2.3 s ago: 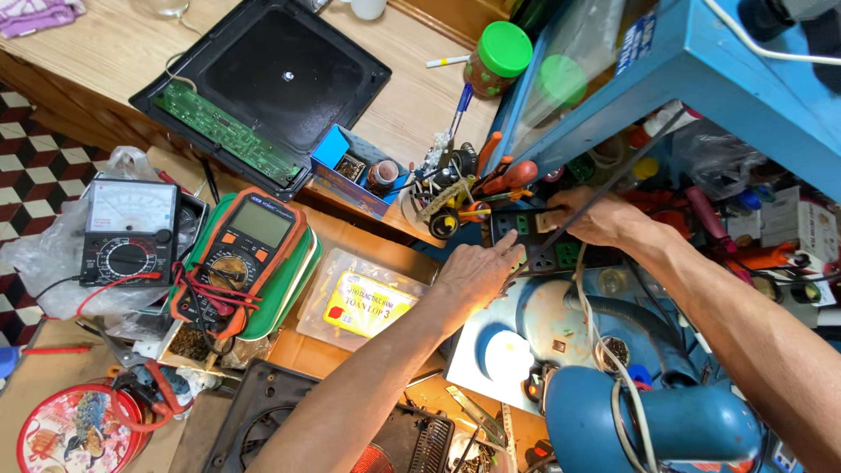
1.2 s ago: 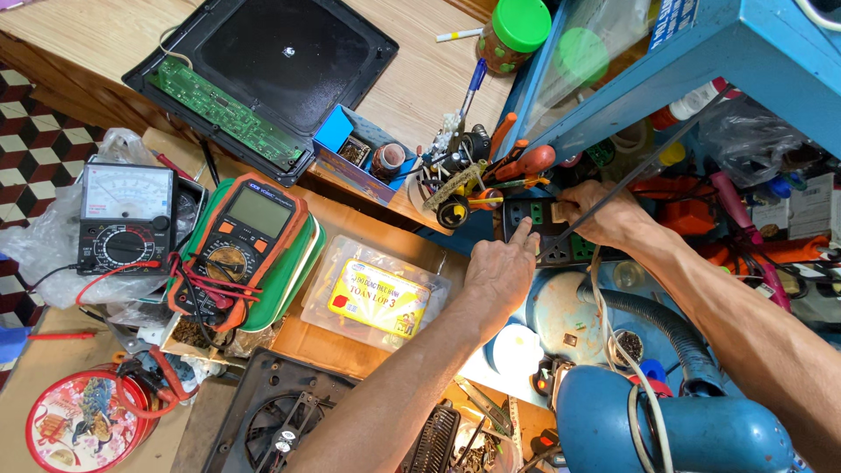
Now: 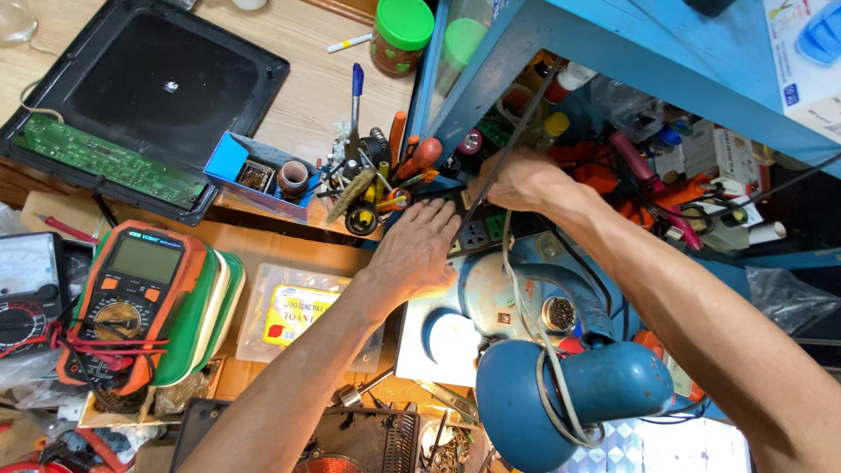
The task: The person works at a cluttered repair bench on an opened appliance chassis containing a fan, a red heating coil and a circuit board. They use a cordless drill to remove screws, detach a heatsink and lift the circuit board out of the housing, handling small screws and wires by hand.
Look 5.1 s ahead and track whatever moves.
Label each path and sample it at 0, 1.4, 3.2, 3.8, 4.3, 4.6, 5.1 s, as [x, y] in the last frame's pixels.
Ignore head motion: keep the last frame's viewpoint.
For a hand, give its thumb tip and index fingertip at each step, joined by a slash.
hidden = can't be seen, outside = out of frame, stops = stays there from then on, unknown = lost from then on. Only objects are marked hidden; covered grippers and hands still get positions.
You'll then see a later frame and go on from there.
white power plug with black cord: [470, 196] [190, 25] hidden outside outside outside outside
small headlamp with silver rim: [348, 394] hidden [108, 312] [74, 342] [41, 370] [19, 389] outside
left hand: [449, 271]/[454, 216] [208, 98]/[210, 64] [47, 314]/[57, 296] [167, 335]/[165, 292] [117, 372]/[105, 342] outside outside
right hand: [481, 188]/[498, 187] [159, 30]/[214, 35] unknown

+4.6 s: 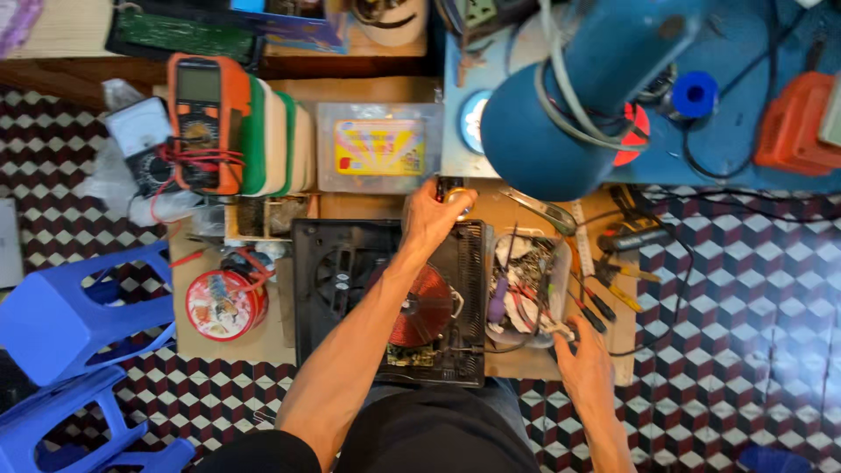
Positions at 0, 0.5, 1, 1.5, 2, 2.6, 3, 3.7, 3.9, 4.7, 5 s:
white power plug with black cord: [561, 330] [579, 254] [590, 202] [679, 143] [678, 114] [637, 99] [641, 95] [663, 126] [650, 142] [619, 209] [619, 225]
small headlamp with silver rim: [459, 200] [391, 133] [434, 99] stops
left hand: [473, 190]/[453, 183] [401, 104]/[383, 105] [558, 187]/[574, 190] [641, 135]/[655, 142] [642, 103]/[647, 113] [600, 99]/[603, 106] [603, 99]/[606, 102] [630, 115]/[628, 119] [619, 130]/[610, 136] [433, 225]/[443, 229] [450, 271]/[441, 260]
right hand: [560, 333]/[572, 317] [581, 267]/[577, 258] [598, 209]/[584, 201] [687, 152]/[667, 149] [694, 122]/[668, 111] [692, 118]/[684, 123] [687, 115]/[684, 120] [721, 144]/[699, 158] [712, 140]/[692, 161] [651, 230]/[646, 220] [663, 236]/[666, 216]

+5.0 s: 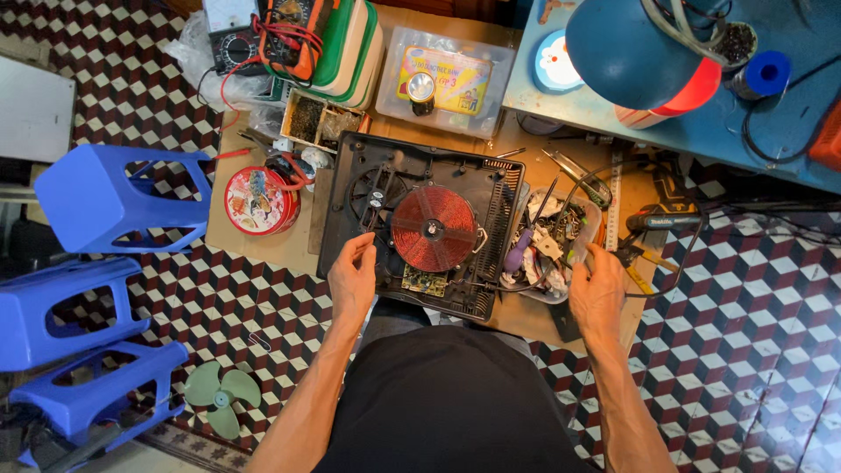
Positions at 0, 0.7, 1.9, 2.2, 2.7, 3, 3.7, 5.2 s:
yellow and black cordless drill: [668, 204] [668, 204] [739, 168] [777, 160] outside [706, 399] [613, 328] [559, 295]
left hand: [370, 245]/[368, 235] [487, 220]/[487, 216] [793, 109]/[777, 105] [807, 84]/[790, 84] [753, 145]/[742, 122] [464, 142]/[470, 134] [409, 194]/[416, 185] [415, 199]/[415, 195]
right hand: [579, 264]/[590, 247] [695, 315]/[687, 312] [774, 84]/[789, 76] [815, 126]/[825, 130] [776, 326]/[799, 334] [813, 333]/[832, 321] [541, 307]/[574, 296] [514, 303]/[540, 301]

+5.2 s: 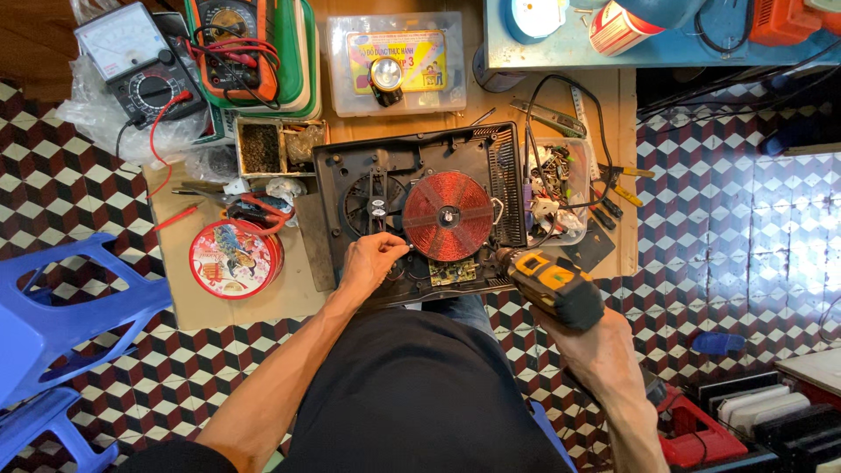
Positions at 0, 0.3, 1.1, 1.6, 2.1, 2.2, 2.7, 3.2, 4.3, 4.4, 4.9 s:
yellow and black cordless drill: [552, 285] [549, 271] [550, 286] [558, 302] [603, 276] [604, 270] [597, 245] [578, 215] [490, 186] [490, 184] [472, 169]
left hand: [406, 247]/[402, 242] [407, 250]/[403, 244] [482, 267]/[480, 249] [490, 262]/[491, 254] [498, 258]/[487, 252] [498, 258]/[489, 249] [499, 253]/[487, 249] [434, 202]/[428, 200] [414, 177]/[408, 157] [413, 177]/[407, 157] [406, 173]/[401, 155]
right hand: [539, 315]/[552, 303] [533, 300]/[537, 284] [527, 308]/[543, 296] [535, 326]/[548, 317] [568, 298]/[581, 287] [569, 292]/[582, 285] [566, 268]/[579, 261] [541, 241]/[550, 226] [466, 221]/[475, 204] [465, 219]/[474, 201] [454, 208]/[462, 187]

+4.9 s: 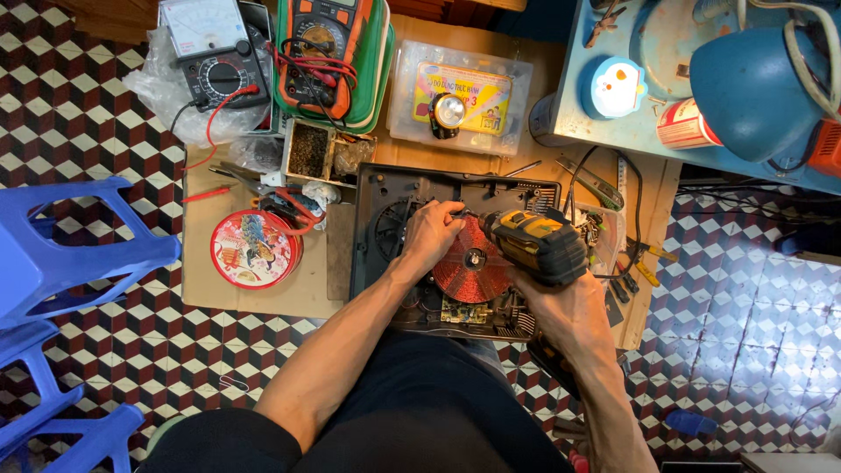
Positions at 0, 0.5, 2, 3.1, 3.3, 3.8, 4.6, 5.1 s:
yellow and black cordless drill: [536, 244] [515, 220] [596, 324] [436, 220] [416, 206] [409, 187] [477, 339] [475, 340]
left hand: [465, 220]/[463, 202] [460, 215]/[459, 198] [451, 179]/[445, 173] [342, 230]/[332, 212] [334, 228]/[325, 211] [332, 224]/[327, 209] [378, 264]/[380, 255] [408, 280]/[403, 267]
right hand: [513, 276]/[521, 256] [492, 252]/[506, 231] [547, 341]/[565, 324] [398, 253]/[415, 237] [379, 237]/[397, 225] [373, 219]/[397, 213] [444, 362]/[458, 343] [446, 365]/[458, 342]

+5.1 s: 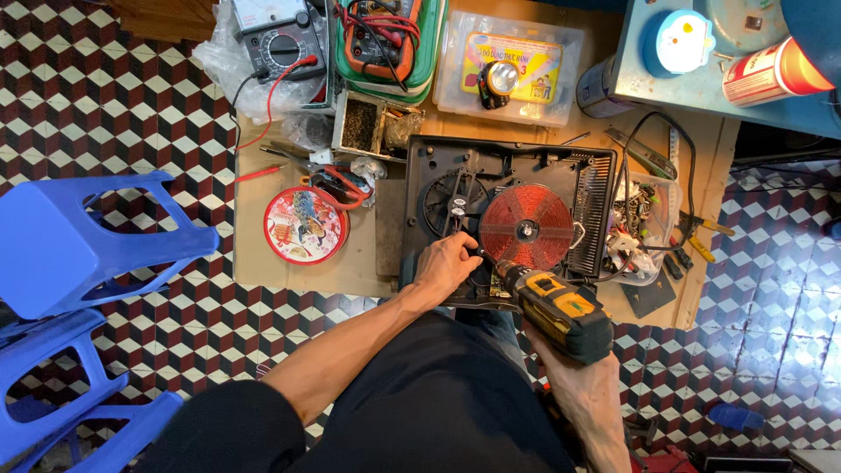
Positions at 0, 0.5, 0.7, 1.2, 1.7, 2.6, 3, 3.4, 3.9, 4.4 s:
yellow and black cordless drill: [561, 313] [541, 298] [535, 286] [535, 292] [533, 293] [743, 383] [825, 325] [827, 246] [795, 146] [764, 147]
round red copper coil: [527, 230] [527, 230] [527, 230] [527, 230] [527, 230] [527, 230] [542, 225] [556, 223] [584, 237] [616, 223]
left hand: [479, 260]/[472, 247] [480, 258]/[472, 252] [480, 258]/[472, 250] [480, 257]/[473, 250] [484, 254]/[479, 244] [518, 159]/[509, 147] [524, 215]/[502, 197] [548, 207]/[528, 200] [583, 238]/[567, 230] [642, 233]/[626, 223]
right hand: [533, 338]/[542, 316] [524, 320]/[537, 305] [514, 308]/[543, 294] [524, 328]/[515, 306] [511, 317]/[534, 299] [685, 371]/[714, 352] [792, 317]/[795, 306] [813, 240]/[796, 229] [789, 121]/[764, 123] [747, 124]/[747, 123]

